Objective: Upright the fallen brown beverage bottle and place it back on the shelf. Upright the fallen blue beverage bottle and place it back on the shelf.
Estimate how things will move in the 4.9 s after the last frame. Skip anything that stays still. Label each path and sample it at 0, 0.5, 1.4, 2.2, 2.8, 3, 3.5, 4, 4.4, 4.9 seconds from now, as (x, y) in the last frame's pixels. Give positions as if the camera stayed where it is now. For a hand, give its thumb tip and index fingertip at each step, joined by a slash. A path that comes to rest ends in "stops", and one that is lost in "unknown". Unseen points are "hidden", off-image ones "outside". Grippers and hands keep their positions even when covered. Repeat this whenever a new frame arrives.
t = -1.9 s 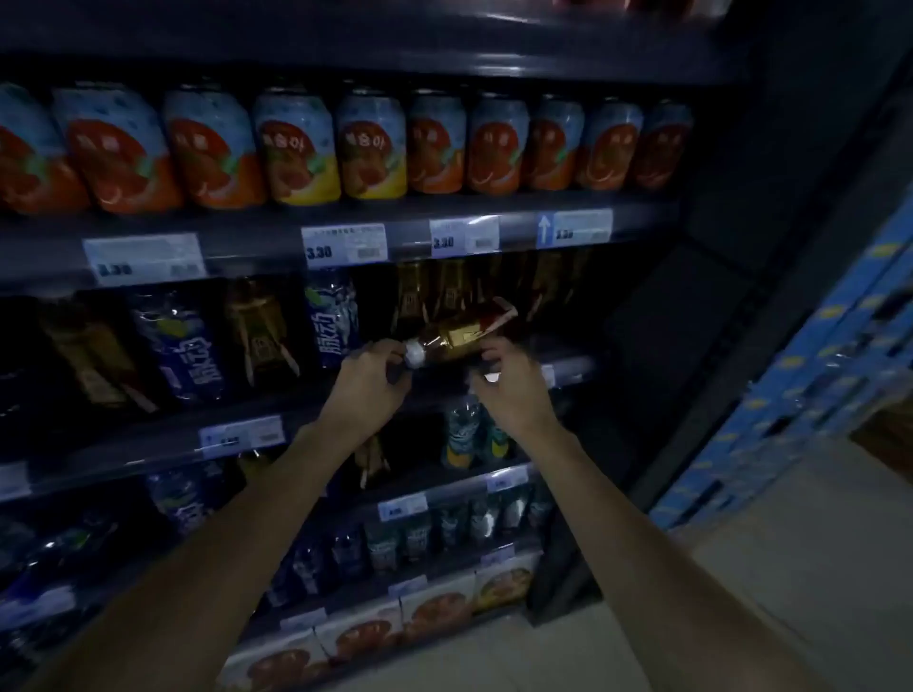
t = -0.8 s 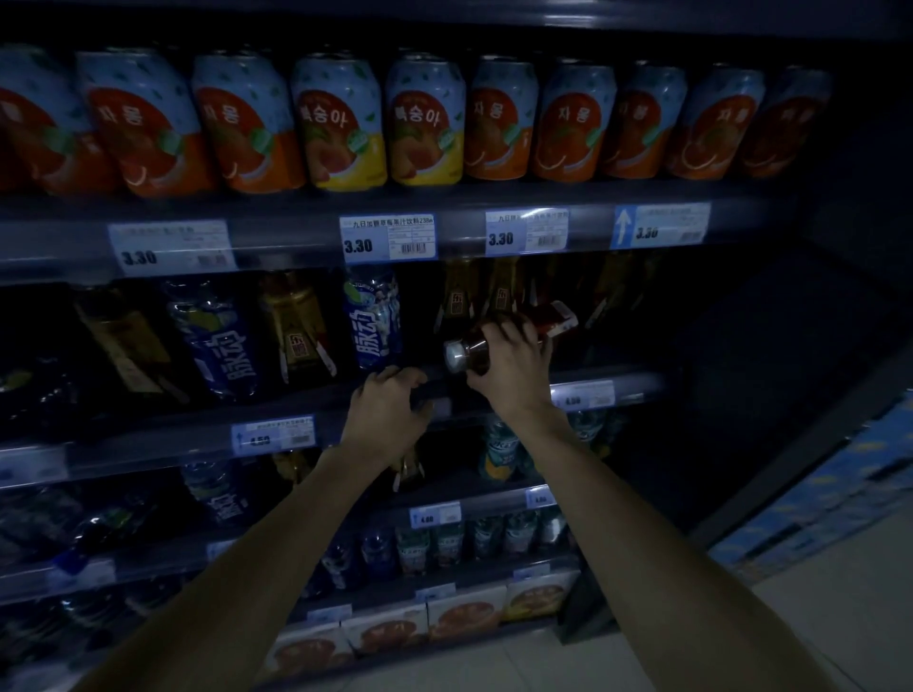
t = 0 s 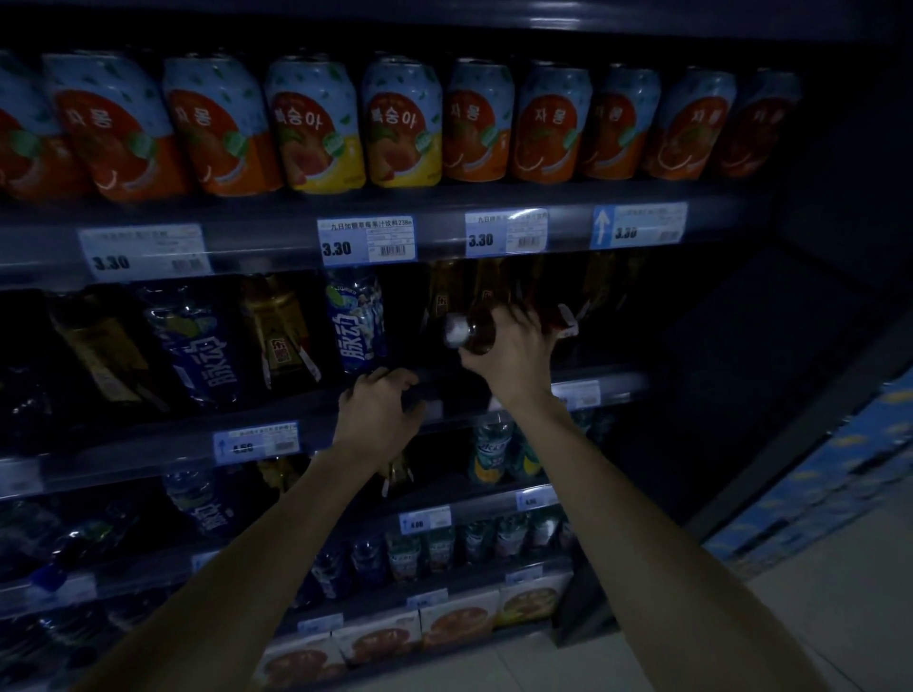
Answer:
brown beverage bottle: (514, 327) (551, 307) (552, 304) (539, 296) (538, 293) stops
left hand: (422, 399)/(414, 377) (449, 396)/(443, 373) (447, 402)/(435, 373) (444, 405)/(422, 395) (445, 402)/(421, 389) (445, 400)/(422, 380) (356, 408)/(342, 387) (64, 453)/(49, 436) outside outside
right hand: (462, 350)/(490, 316) (536, 283)/(551, 280) (533, 321)/(582, 307) (522, 320)/(557, 307) (524, 319)/(551, 305) (525, 313)/(555, 310) (428, 360)/(438, 340) (190, 448)/(205, 411) (158, 476)/(178, 429) (158, 487)/(182, 421)

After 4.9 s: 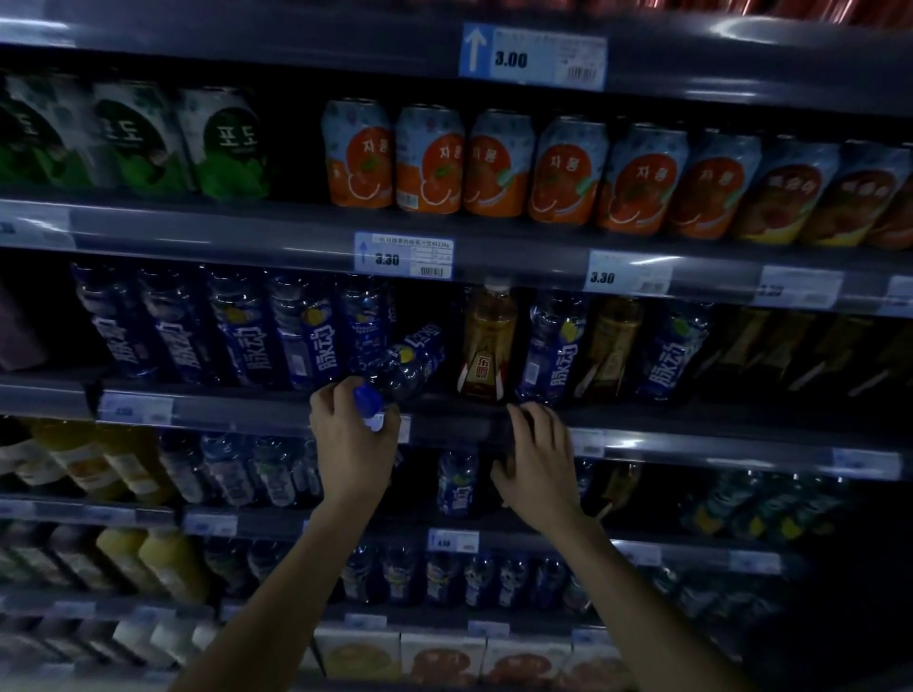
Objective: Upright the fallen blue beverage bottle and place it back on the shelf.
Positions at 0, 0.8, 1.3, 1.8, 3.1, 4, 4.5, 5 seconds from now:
blue beverage bottle: (404, 368) (405, 369) (402, 355) (412, 347) (420, 341) (418, 337) (420, 338) (427, 337)
left hand: (394, 408)/(364, 380) (392, 397)/(363, 381) (383, 353)/(350, 332) (408, 318)/(367, 296) (436, 314)/(403, 289) (432, 309)/(421, 300) (436, 289)/(417, 289) (447, 314)/(396, 292)

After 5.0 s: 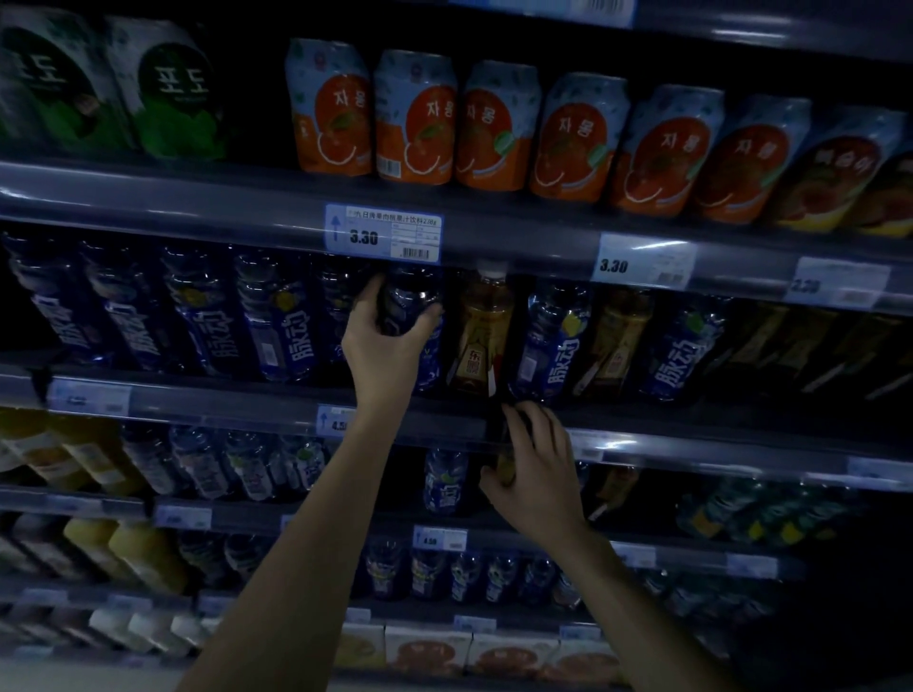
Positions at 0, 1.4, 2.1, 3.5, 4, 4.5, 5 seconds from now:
blue beverage bottle: (414, 325) (412, 321) (416, 324) (433, 333) stops
left hand: (434, 301)/(379, 275) (432, 355)/(376, 332) (434, 358)/(385, 338) (323, 542)/(298, 518) (327, 512)/(304, 500) (327, 511)/(308, 502) (317, 506)/(296, 494)
right hand: (482, 465)/(506, 407) (483, 463)/(507, 407) (481, 463)/(508, 408) (372, 563)/(390, 517) (374, 558)/(398, 513) stops

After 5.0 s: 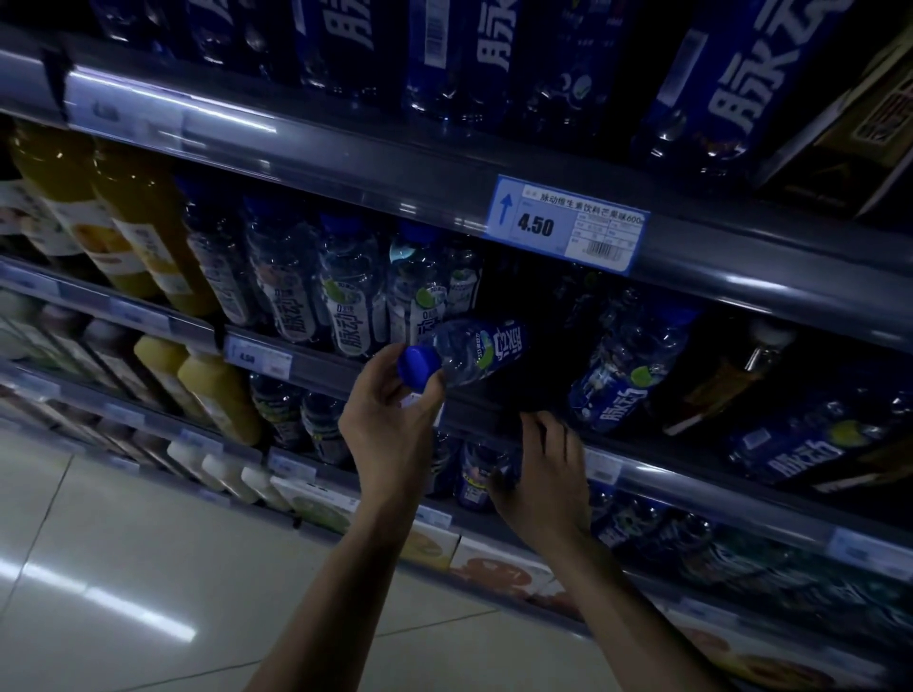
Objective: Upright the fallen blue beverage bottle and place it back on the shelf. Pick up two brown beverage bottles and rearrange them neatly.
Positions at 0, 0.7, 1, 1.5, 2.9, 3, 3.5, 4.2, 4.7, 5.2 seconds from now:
blue beverage bottle: (471, 351) (502, 323) (514, 319) (509, 326) (537, 336) (543, 336) (543, 339) (551, 343) stops
brown beverage bottle: (873, 468) (873, 468) (873, 468) (873, 468) (873, 468) (873, 468) (873, 468) (873, 468) (873, 468) (886, 446)
left hand: (439, 373)/(411, 349) (520, 294)/(490, 261) (535, 295)/(503, 266) (512, 371)/(468, 332) (525, 367)/(502, 330) (529, 371)/(508, 333) (518, 384)/(498, 342) (609, 454)/(587, 408) (753, 454)/(707, 395) (728, 412)/(662, 365)
right hand: (490, 466)/(527, 413) (496, 467)/(527, 413) (499, 469)/(527, 415) (498, 469)/(530, 416) (489, 468)/(527, 418) (490, 468)/(528, 418) (494, 471)/(530, 416) (634, 480)/(681, 433) (801, 510)/(850, 473) (846, 480)/outside

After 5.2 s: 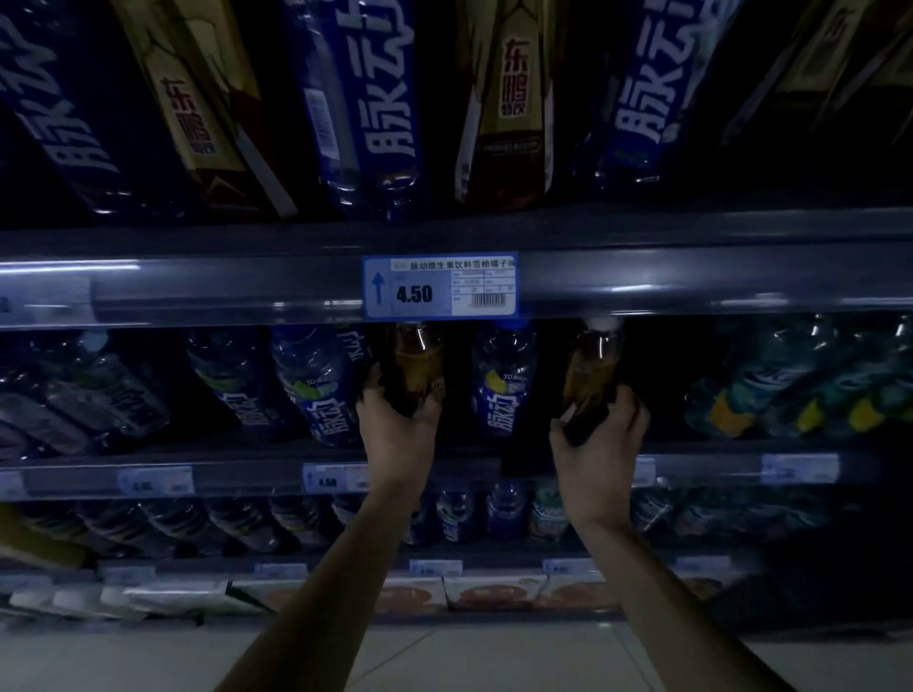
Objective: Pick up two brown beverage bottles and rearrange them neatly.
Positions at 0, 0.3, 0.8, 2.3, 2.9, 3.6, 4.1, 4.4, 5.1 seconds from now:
brown beverage bottle: (415, 368) (416, 365) (415, 368) (602, 270) outside outside (909, 44) outside outside
brown beverage bottle: (591, 372) (591, 371) (594, 374) (901, 237) outside outside outside outside outside
left hand: (436, 390)/(377, 364) (445, 385)/(399, 358) (444, 387)/(397, 365) (695, 367)/(562, 266) outside outside/(784, 33) outside/(780, 47) outside/(822, 32) outside/(875, 56)
right hand: (555, 417)/(614, 382) (555, 401)/(604, 380) (555, 403)/(592, 389) (786, 325)/(912, 269) outside outside outside outside outside

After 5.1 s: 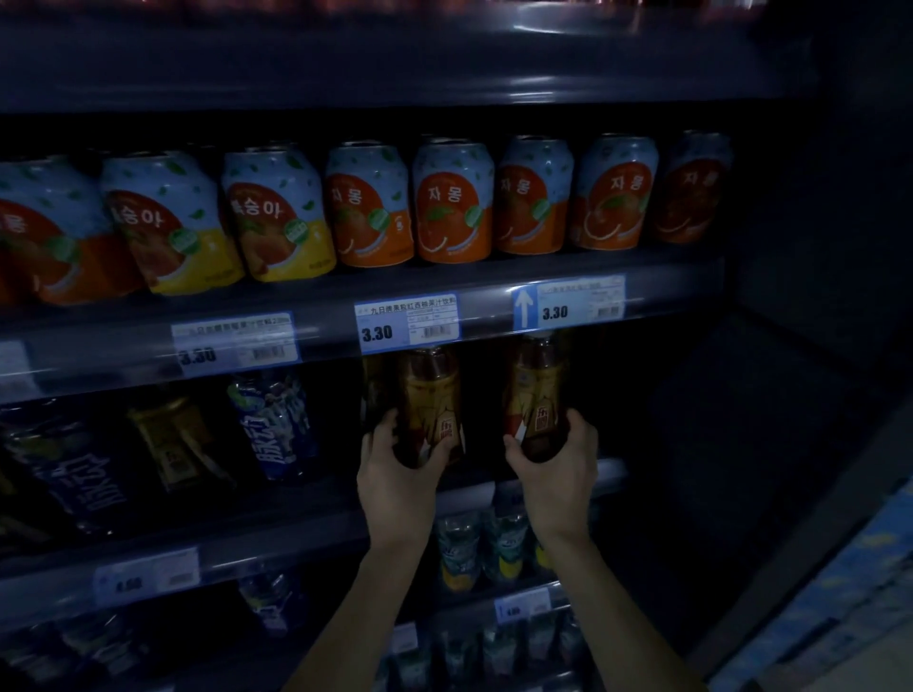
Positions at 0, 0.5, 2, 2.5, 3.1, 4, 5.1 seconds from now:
brown beverage bottle: (429, 404) (486, 397) (536, 394) stops
brown beverage bottle: (536, 395) (577, 389) (595, 387) stops
brown beverage bottle: outside outside outside outside outside outside (5, 468)
left hand: (448, 437)/(393, 405) (501, 436)/(447, 401) (517, 444)/(477, 411) (355, 470)/(324, 432) (1, 523)/outside (5, 512)/outside (56, 502)/outside
right hand: (506, 436)/(566, 407) (546, 429)/(606, 403) (565, 446)/(608, 416) (466, 453)/(506, 421) (189, 482)/(242, 435) (141, 476)/(210, 436) (142, 484)/(220, 442)

